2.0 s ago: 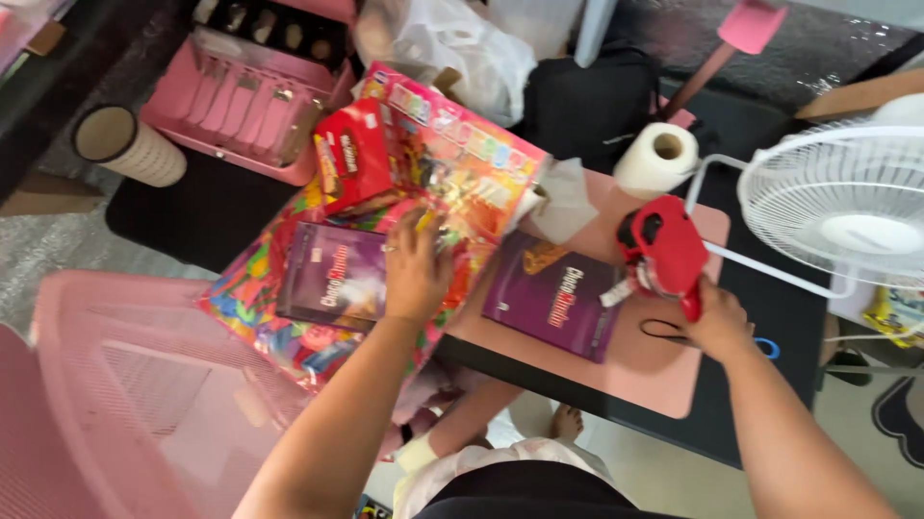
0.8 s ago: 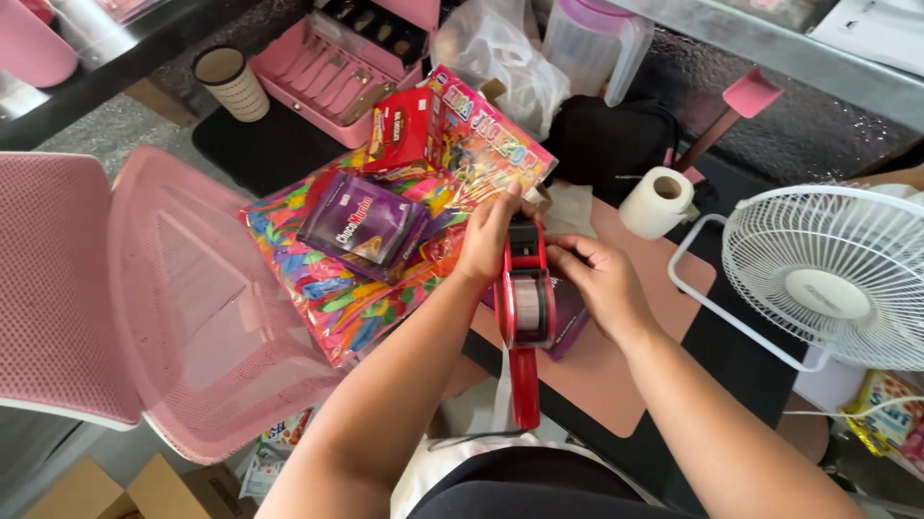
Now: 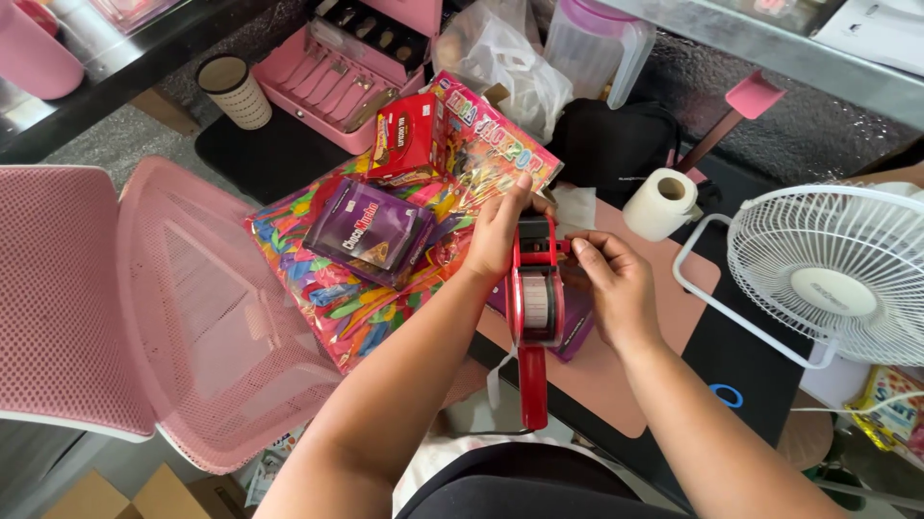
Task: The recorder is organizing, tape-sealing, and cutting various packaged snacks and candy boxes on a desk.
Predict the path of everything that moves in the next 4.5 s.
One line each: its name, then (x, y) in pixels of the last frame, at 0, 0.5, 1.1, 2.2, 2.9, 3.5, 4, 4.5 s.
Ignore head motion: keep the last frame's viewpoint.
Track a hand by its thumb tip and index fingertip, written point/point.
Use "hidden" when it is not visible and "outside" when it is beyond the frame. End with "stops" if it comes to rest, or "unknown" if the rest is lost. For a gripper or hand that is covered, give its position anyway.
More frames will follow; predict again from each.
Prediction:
red price label gun: (536, 294) (547, 291) (659, 263) (630, 309) (667, 346) (675, 339) stops
purple ChocoMucho box: (572, 314) (572, 314) (572, 314) (577, 301) (554, 291) (594, 299) stops
left hand: (524, 179)/(549, 219) (528, 177)/(551, 213) (539, 222)/(534, 198) (538, 361)/(539, 332) (531, 360)/(526, 327) (564, 349)/(569, 337) (565, 347)/(568, 345) (573, 344)/(572, 348)
right hand: (582, 244)/(570, 239) (573, 245)/(567, 247) (682, 332)/(674, 323) (615, 367)/(615, 368) (646, 395)/(658, 395) (677, 383)/(724, 346) (609, 359)/(616, 357) (608, 352)/(606, 354)

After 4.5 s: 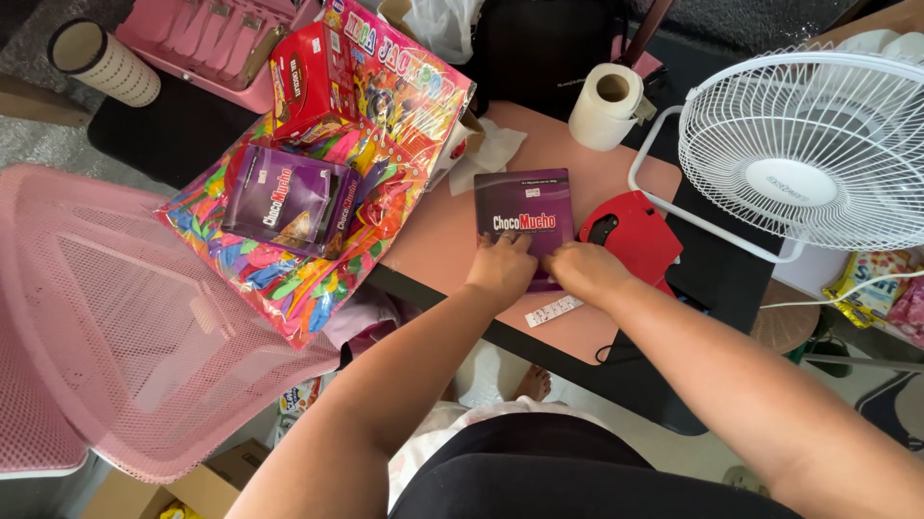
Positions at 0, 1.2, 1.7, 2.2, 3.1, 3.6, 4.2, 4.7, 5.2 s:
purple ChocoMucho box: (525, 228) (487, 229) (485, 226) (466, 226) (490, 265) (457, 260) (460, 247) (555, 260) (570, 283)
left hand: (522, 270)/(523, 273) (507, 284)/(475, 273) (480, 271)/(468, 259) (483, 273)/(466, 258) (463, 276)/(457, 260) (478, 262)/(434, 245) (450, 266)/(429, 239) (465, 249)/(456, 250) (471, 238)/(476, 241)
right hand: (560, 271)/(560, 272) (532, 268)/(531, 263) (497, 272)/(506, 260) (493, 268)/(504, 259) (495, 270)/(483, 233) (474, 268)/(450, 225) (477, 251)/(469, 216) (693, 347)/(707, 334) (684, 347)/(707, 315)

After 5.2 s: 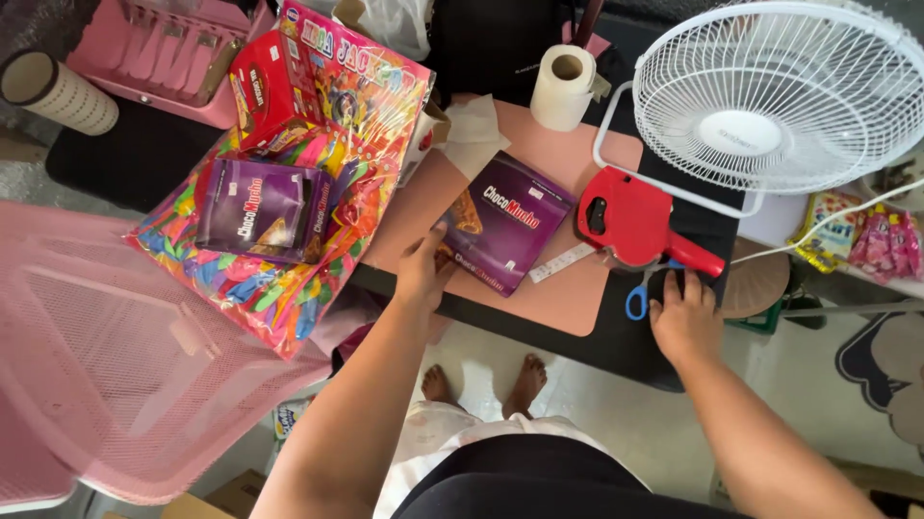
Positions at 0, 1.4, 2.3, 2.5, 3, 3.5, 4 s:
purple ChocoMucho box: (505, 222) (451, 215) (442, 223) (448, 226) (456, 224) (462, 223) (466, 225)
blue-handled scissors: (644, 283) (581, 311) (432, 311) (423, 302) (427, 296) stops
left hand: (438, 227)/(444, 230) (382, 221)/(402, 218) (362, 202)/(402, 201) (368, 204)/(408, 205) (377, 198)/(416, 205) (382, 194)/(419, 201) (387, 196)/(424, 208)
right hand: (653, 305)/(671, 272) (564, 339)/(593, 341) (443, 336)/(435, 343) (430, 325)/(424, 332) (416, 319)/(428, 327) (426, 312)/(424, 324) (425, 311)/(428, 326)

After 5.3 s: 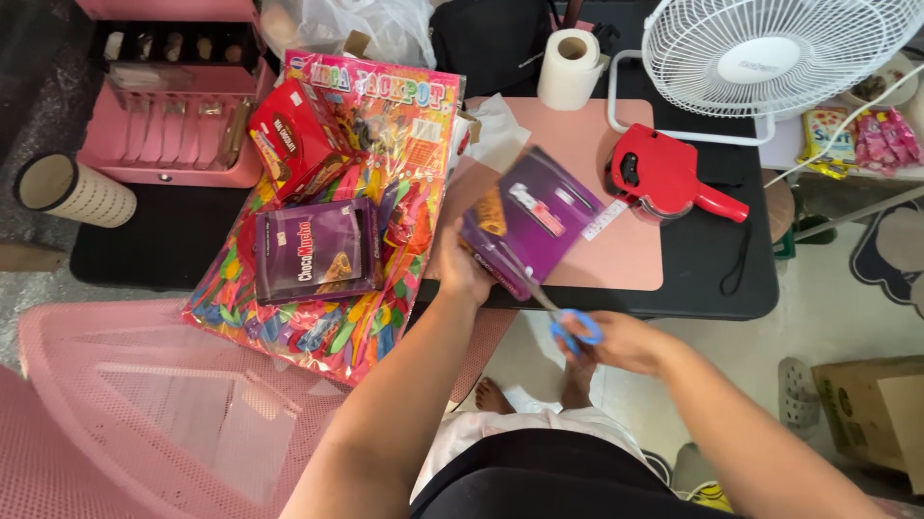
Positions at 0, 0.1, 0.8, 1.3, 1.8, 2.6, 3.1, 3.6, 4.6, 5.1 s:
purple ChocoMucho box: (530, 219) (513, 211) (565, 259) (551, 246) (549, 248) (549, 247) (546, 249) (545, 249) (544, 246) (562, 243)
blue-handled scissors: (557, 314) (591, 310) (660, 270) (635, 312) (631, 302) (618, 291) (619, 292) (617, 286) (637, 282) (716, 267)
left hand: (456, 220)/(487, 209) (451, 234)/(474, 226) (571, 343)/(585, 250) (595, 290)/(581, 231) (591, 292)/(578, 236) (584, 294)/(577, 236) (583, 295)/(575, 240) (581, 294)/(575, 239) (564, 298)/(570, 241) (621, 254)/(596, 231)
right hand: (565, 318)/(561, 344) (606, 307)/(590, 339) (677, 273)/(651, 297) (644, 315)/(633, 347) (631, 309)/(632, 335) (619, 301)/(615, 322) (615, 303)/(618, 322) (612, 294)/(614, 314) (648, 284)/(644, 311) (735, 260)/(734, 303)

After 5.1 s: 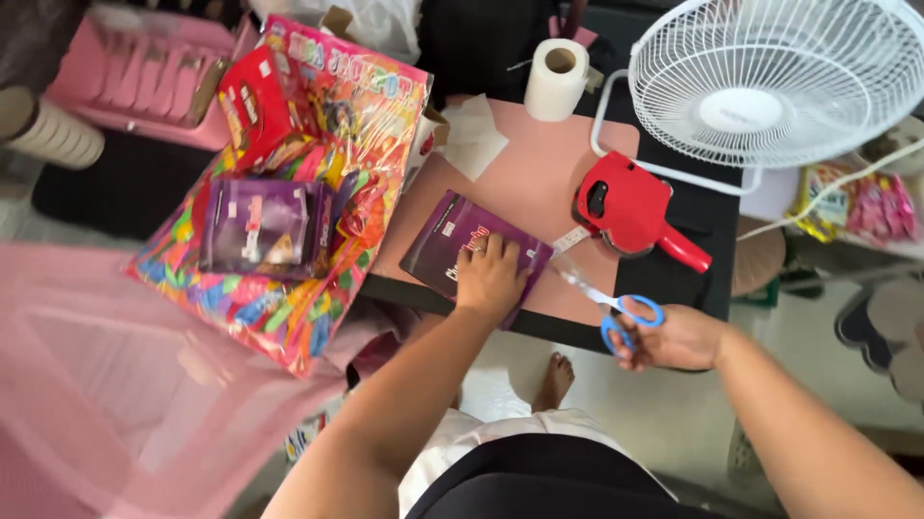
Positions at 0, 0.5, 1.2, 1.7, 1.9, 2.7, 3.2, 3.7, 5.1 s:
purple ChocoMucho box: (475, 257) (482, 259) (479, 261) (477, 258) (469, 258) (463, 261) stops
blue-handled scissors: (611, 304) (616, 289) (601, 281) (599, 275) (598, 272) (596, 272) (599, 266) (590, 285) (563, 277)
left hand: (531, 276)/(510, 250) (525, 295)/(513, 249) (547, 278)/(518, 243) (541, 256)/(516, 239) (533, 251)/(516, 241) (527, 265)/(502, 243) (523, 255)/(509, 242) (519, 286)/(513, 272) (528, 286)/(523, 279)
right hand: (628, 300)/(622, 342) (633, 277)/(629, 324) (616, 275)/(616, 309) (619, 266)/(611, 305) (619, 264)/(611, 302) (615, 264)/(618, 298) (617, 254)/(623, 291) (602, 280)/(611, 302) (577, 284)/(579, 298)

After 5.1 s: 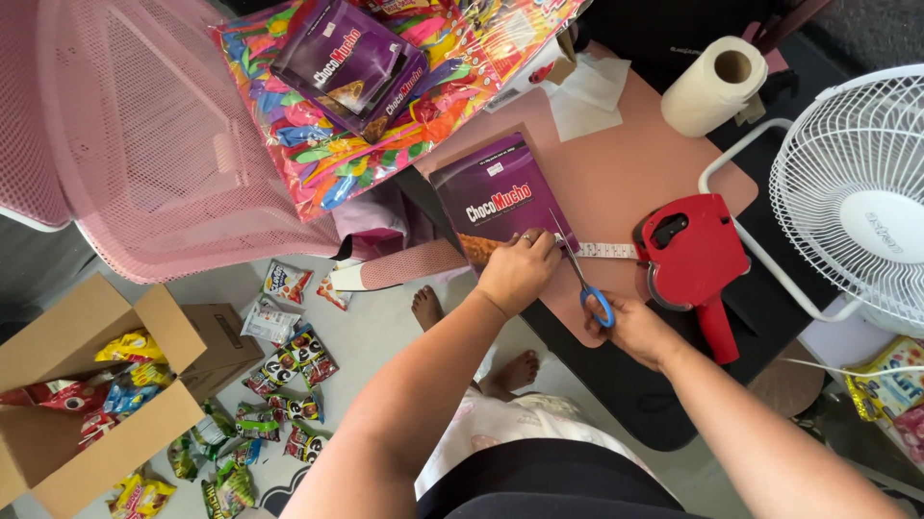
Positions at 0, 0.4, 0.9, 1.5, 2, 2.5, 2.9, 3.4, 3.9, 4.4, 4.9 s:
blue-handled scissors: (585, 284) (584, 276) (578, 263) (579, 268) (603, 342) (543, 341) (527, 343) (516, 328) (497, 325) stops
left hand: (547, 268)/(547, 258) (546, 269)/(548, 257) (548, 275)/(550, 264) (550, 276)/(551, 266) (484, 224)/(483, 207) (510, 259)/(514, 262) (460, 247)/(508, 269) (486, 249)/(503, 259) (486, 248)/(491, 257) (494, 249)/(497, 259) (498, 251)/(497, 257)
right hand: (592, 300)/(584, 313) (588, 286)/(584, 303) (582, 276)/(573, 288) (586, 284)/(573, 289) (614, 357)/(608, 373) (536, 371)/(565, 367) (525, 375)/(550, 371) (500, 362)/(538, 358) (489, 360)/(516, 350) (492, 360)/(512, 356) (489, 360)/(512, 357)

